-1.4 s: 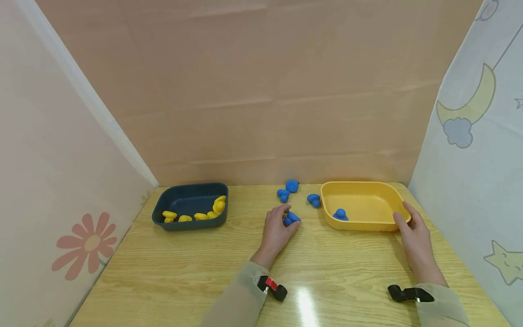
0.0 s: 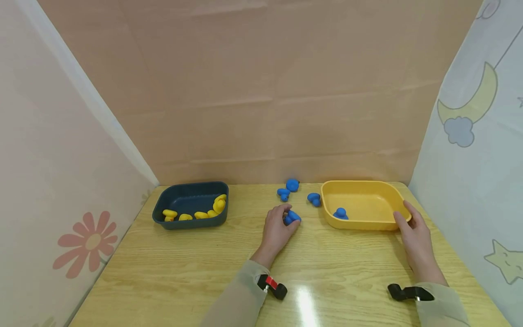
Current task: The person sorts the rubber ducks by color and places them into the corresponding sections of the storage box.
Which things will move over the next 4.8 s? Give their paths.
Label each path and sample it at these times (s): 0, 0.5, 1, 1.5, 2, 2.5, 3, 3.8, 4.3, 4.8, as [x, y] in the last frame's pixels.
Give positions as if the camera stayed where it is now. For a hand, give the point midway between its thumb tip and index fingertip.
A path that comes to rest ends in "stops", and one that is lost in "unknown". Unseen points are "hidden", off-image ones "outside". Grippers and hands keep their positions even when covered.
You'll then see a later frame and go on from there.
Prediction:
blue rubber duck: [292, 217] [293, 215] [294, 211] [299, 207] [316, 202] [330, 202] stops
left hand: [299, 216] [299, 214] [300, 211] [305, 206] [323, 202] [338, 202] [343, 202] [334, 197] [322, 197] [320, 197]

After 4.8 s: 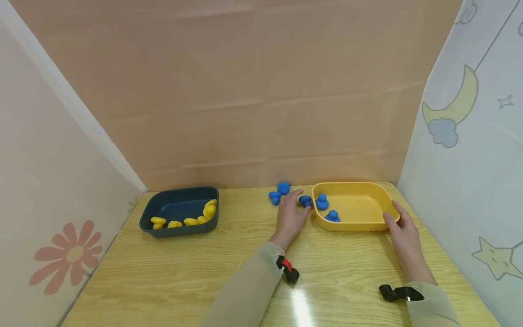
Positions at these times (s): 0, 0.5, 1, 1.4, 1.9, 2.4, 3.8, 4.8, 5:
blue rubber duck: [305, 201] [305, 201] [305, 201] [305, 202] [305, 204] [302, 202] [309, 201] [325, 205] [327, 206]
left hand: [311, 200] [313, 201] [312, 202] [312, 203] [310, 204] [307, 202] [310, 202] [328, 203] [329, 203]

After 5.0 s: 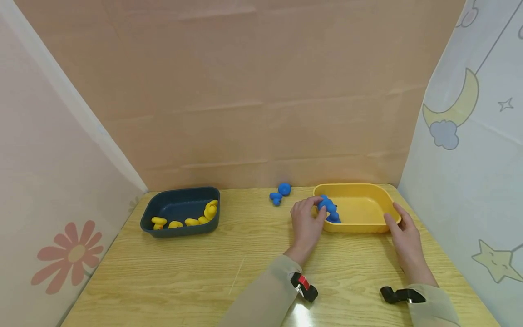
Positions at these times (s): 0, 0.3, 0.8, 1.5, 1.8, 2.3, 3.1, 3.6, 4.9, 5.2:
left hand: [330, 204] [330, 204] [315, 201] [286, 196] [282, 196] [283, 197] stops

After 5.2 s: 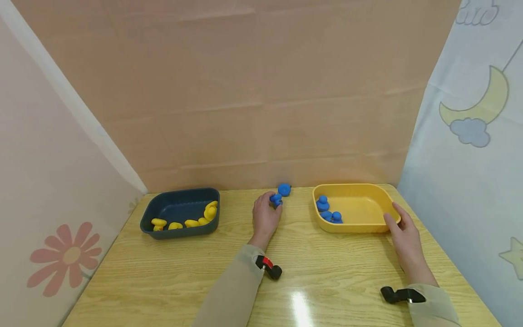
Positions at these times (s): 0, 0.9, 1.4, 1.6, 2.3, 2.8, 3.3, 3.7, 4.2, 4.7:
blue rubber duck: [276, 200] [290, 201] [308, 201] [318, 202] [327, 203] [338, 208] stops
left hand: [282, 201] [297, 203] [316, 203] [324, 204] [336, 204] [333, 201] [311, 193] [295, 187] [290, 186] [291, 189]

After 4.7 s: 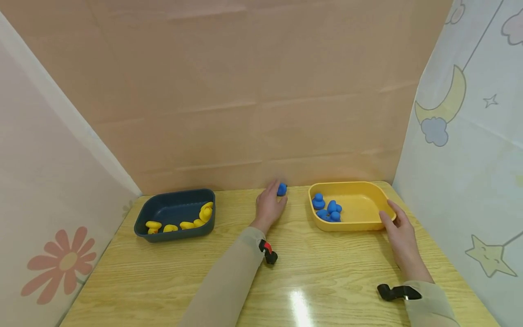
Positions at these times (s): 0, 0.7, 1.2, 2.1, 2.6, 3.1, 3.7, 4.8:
blue rubber duck: [282, 189] [284, 192] [284, 197] [290, 201] [300, 204] [319, 211] [332, 214] [368, 203]
left hand: [287, 189] [288, 193] [290, 197] [294, 201] [304, 205] [323, 210] [340, 213] unknown

